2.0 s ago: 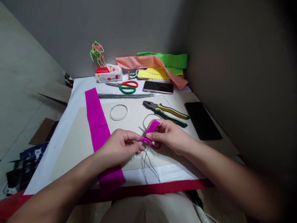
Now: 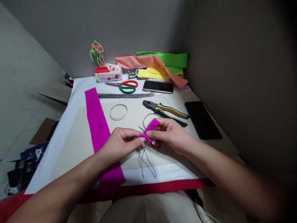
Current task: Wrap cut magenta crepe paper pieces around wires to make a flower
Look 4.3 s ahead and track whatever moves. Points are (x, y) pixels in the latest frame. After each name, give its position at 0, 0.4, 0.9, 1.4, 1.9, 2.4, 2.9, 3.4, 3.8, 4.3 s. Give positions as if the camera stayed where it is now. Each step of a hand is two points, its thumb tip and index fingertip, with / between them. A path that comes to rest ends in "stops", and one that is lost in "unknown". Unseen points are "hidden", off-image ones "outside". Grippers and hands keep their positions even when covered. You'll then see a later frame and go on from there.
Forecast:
small magenta crepe paper strip: (151, 128) (152, 128) (150, 127) (147, 126) (146, 127) (146, 128) (145, 127) (149, 126) stops
twisted wire frame: (144, 151) (144, 150) (142, 151) (142, 148) (143, 145) (144, 149) (144, 150) (145, 150) (149, 150) (148, 151)
left hand: (147, 139)/(148, 141) (147, 140)/(150, 140) (143, 136)/(144, 145) (143, 134)/(145, 140) (144, 138)/(148, 142) (145, 139)/(152, 137) (144, 135)/(147, 141) (144, 137)/(146, 143) (145, 140)/(149, 145) (145, 138)/(148, 147)
right hand: (146, 134)/(150, 134) (146, 136)/(149, 134) (149, 129)/(150, 120) (149, 133)/(146, 134) (150, 134)/(146, 134) (149, 135)/(147, 135) (147, 133)/(147, 133) (145, 131)/(146, 135) (145, 132)/(147, 135) (144, 132)/(148, 137)

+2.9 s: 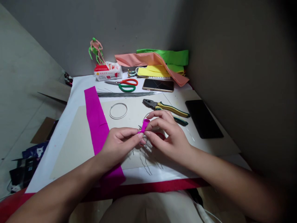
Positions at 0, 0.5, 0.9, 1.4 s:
left hand: (144, 134)/(147, 140) (144, 136)/(146, 142) (145, 139)/(149, 145) (146, 138)/(148, 147)

